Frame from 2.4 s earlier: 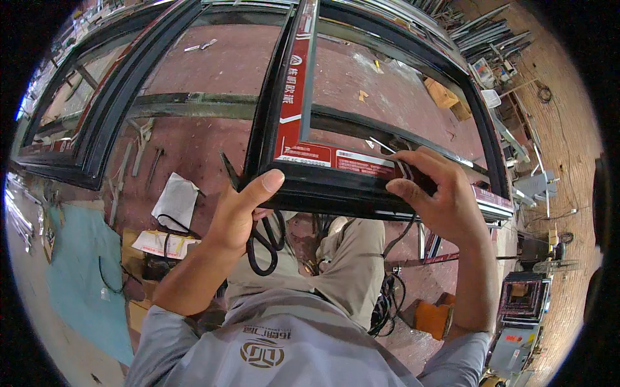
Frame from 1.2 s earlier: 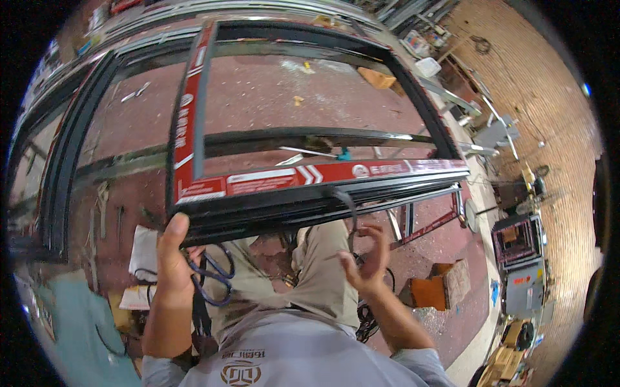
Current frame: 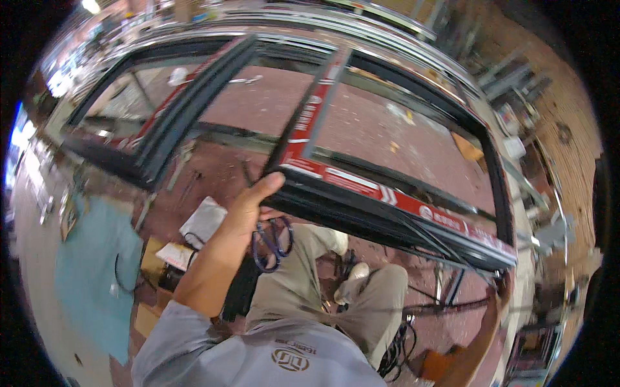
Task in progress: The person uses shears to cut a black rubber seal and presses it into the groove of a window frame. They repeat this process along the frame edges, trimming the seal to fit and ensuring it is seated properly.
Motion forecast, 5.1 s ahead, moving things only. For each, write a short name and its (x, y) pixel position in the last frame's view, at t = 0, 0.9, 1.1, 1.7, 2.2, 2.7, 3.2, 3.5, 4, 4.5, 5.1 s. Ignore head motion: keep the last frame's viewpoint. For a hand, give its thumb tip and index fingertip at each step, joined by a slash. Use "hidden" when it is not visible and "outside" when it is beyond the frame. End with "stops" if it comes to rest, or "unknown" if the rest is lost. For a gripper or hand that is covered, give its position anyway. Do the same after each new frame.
black-handled shears: (265, 227) (251, 227) (238, 257) (456, 286) (485, 290) (449, 323) (442, 315) (451, 310) (457, 302) (465, 299) (449, 314)
black window frame with red tape: (407, 213) (372, 185) (381, 197) stops
black rubber seal strip: (455, 256) (433, 253) (469, 259) (485, 255) (503, 272) (503, 272) (478, 279) (498, 263) (496, 260) (490, 257) (411, 265)
left hand: (274, 175)/(281, 182) (239, 182)/(240, 212) (236, 229)/(231, 246) (488, 241)/(452, 281) (518, 252)/(498, 279) (503, 323)/(493, 303) (483, 276)/(483, 256) (493, 275)/(489, 263) (495, 269)/(491, 264) (491, 267)/(492, 256) (493, 278)/(490, 272)
right hand: (493, 285)/(507, 270) (478, 302)/(491, 284) (493, 292)/(501, 284) (489, 262)/(495, 250) (472, 304)/(482, 295) (444, 319)/(446, 311) (440, 324)/(427, 315) (446, 311)/(435, 310) (457, 299)/(443, 308) (464, 295)/(452, 312) (448, 316)/(435, 323)

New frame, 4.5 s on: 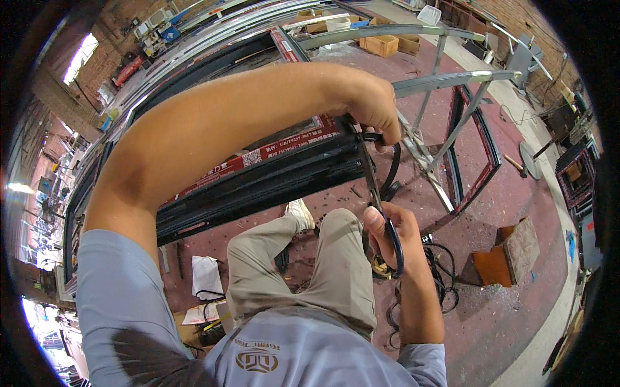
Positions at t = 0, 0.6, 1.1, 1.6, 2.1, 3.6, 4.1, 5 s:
black-handled shears: (380, 211) (378, 240) (444, 277) (381, 256) (384, 262) (302, 286) (305, 291) (304, 302)
black rubber seal strip: (378, 138) (265, 222) (229, 228) (208, 231) (218, 250) (175, 256) (175, 255) (161, 249)
left hand: (387, 148)/(378, 136) (402, 159)/(394, 155) (394, 269)/(395, 229) (240, 264)/(243, 255) (315, 277)/(303, 271) (258, 246)/(264, 232) (251, 247)/(256, 237) (242, 261)/(250, 253)
right hand: (364, 211)/(379, 235) (369, 246)/(371, 258) (430, 255)/(424, 260) (360, 260)/(367, 255) (362, 262)/(368, 265) (279, 309)/(303, 295) (282, 310)/(308, 302) (278, 325)/(320, 316)

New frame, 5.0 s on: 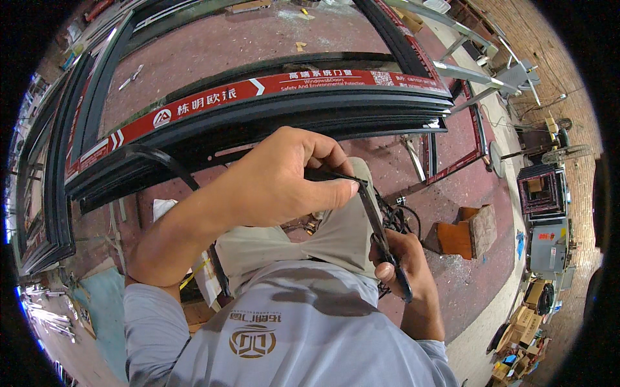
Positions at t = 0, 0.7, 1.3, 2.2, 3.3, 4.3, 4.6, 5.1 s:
black-handled shears: (384, 246) (380, 250) (394, 229) (359, 229) (357, 227) (356, 226) (356, 223) (357, 221)
black rubber seal strip: (189, 181) (186, 179) (205, 185) (429, 94) (414, 94) (379, 96) (363, 96) (327, 101)
left hand: (355, 196)/(347, 188) (345, 204)/(339, 190) (369, 201)/(368, 196) (435, 99)/(433, 91) (429, 96)/(412, 66) (390, 94)/(358, 75) (369, 93)/(339, 78) (331, 95)/(294, 82)
right hand: (378, 273)/(383, 262) (377, 278)/(379, 266) (383, 240)/(383, 253) (349, 231)/(360, 242) (348, 230)/(357, 241) (345, 225)/(357, 238) (345, 222)/(358, 236) (345, 220)/(356, 234)

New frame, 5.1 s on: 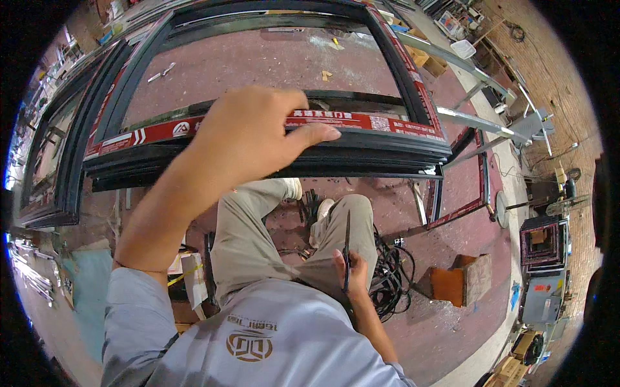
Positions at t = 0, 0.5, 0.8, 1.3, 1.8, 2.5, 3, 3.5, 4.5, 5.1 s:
black-handled shears: (347, 253) (345, 254) (344, 253) (346, 254) (347, 253) (344, 262) (342, 257) (348, 250) hidden (409, 162)
black window frame with red tape: (271, 134) (271, 134) (271, 134) (271, 134) (271, 134) (271, 134) (271, 134) (271, 134) (242, 123) (223, 89)
black rubber seal strip: (325, 138) (322, 140) (331, 138) (282, 139) (257, 139) (250, 143) (266, 141) (231, 137) hidden hidden
left hand: (328, 134)/(298, 117) (327, 135)/(281, 120) (333, 135)/(287, 117) (281, 138)/(256, 117) (239, 140)/(221, 119) (173, 151)/(166, 125) (159, 148)/(151, 128) (139, 155)/(132, 135) (216, 159)/(187, 123) (132, 147)/(118, 98)
right hand: (335, 251)/(344, 266) (334, 248)/(343, 264) (333, 250)/(342, 264) (335, 251)/(342, 265) (336, 250)/(343, 263) (335, 252)/(340, 263) (330, 253)/(337, 263) (339, 247)/(342, 259) (423, 173)/(417, 173) (421, 151)/(407, 143)

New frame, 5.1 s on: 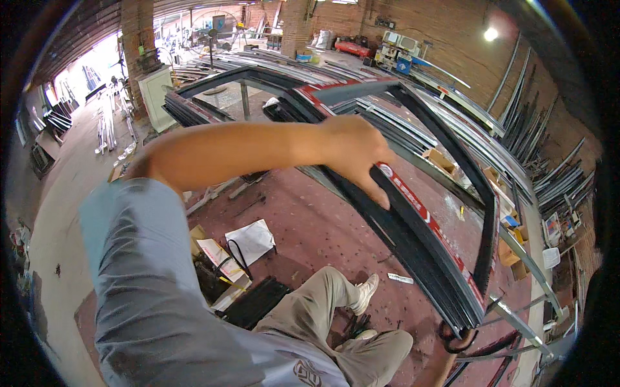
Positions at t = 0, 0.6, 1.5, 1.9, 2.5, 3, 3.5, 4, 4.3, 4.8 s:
black-handled shears: (461, 331) (406, 257) (349, 264) (367, 309) (337, 324) (310, 278) (295, 267) (301, 262) (331, 284) outside
black window frame with red tape: (402, 208) (299, 169) (200, 117) (207, 110) stops
black window frame with red tape: (489, 358) (489, 358) (489, 358) (489, 358) (489, 358) (489, 358) (496, 364) (489, 372) outside outside
left hand: (377, 206)/(376, 165) (245, 143)/(242, 120) (212, 101)/(210, 103) (209, 92)/(210, 98) (334, 306)/(341, 306) (325, 259)/(320, 272) (308, 253)/(308, 265) (315, 251)/(311, 261) (350, 275)/(343, 280) outside
right hand: (474, 326)/(468, 317) (404, 249)/(401, 242) (335, 258)/(336, 274) (357, 307)/(351, 319) (332, 322)/(343, 324) (453, 360)/(452, 364) (491, 374)/(491, 385) (489, 384)/outside outside outside

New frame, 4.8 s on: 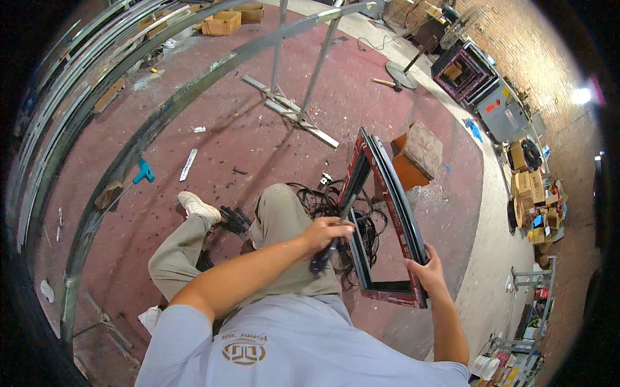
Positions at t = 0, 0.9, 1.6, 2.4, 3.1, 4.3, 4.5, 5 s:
black-handled shears: (327, 252) hidden (259, 303) (111, 321) (192, 310) (220, 225) (195, 54) (72, 129)
black window frame with red tape: (387, 218) (378, 211) (308, 113) (83, 234) (78, 259) stops
left hand: (350, 228)/(351, 228) (392, 227)/(389, 237) (282, 243)/(321, 228) (70, 292)/(65, 277) (160, 298)/(178, 298) (92, 314)/(90, 311) (93, 309)/(91, 308) (90, 308)/(90, 309)
right hand: (408, 260)/(424, 243) (373, 266)/(361, 254) (410, 211)/(396, 206) (124, 101)/(166, 102) (128, 205)/(131, 192) (221, 241)/(216, 225) (192, 74)/(181, 73) (66, 145)/(77, 115)

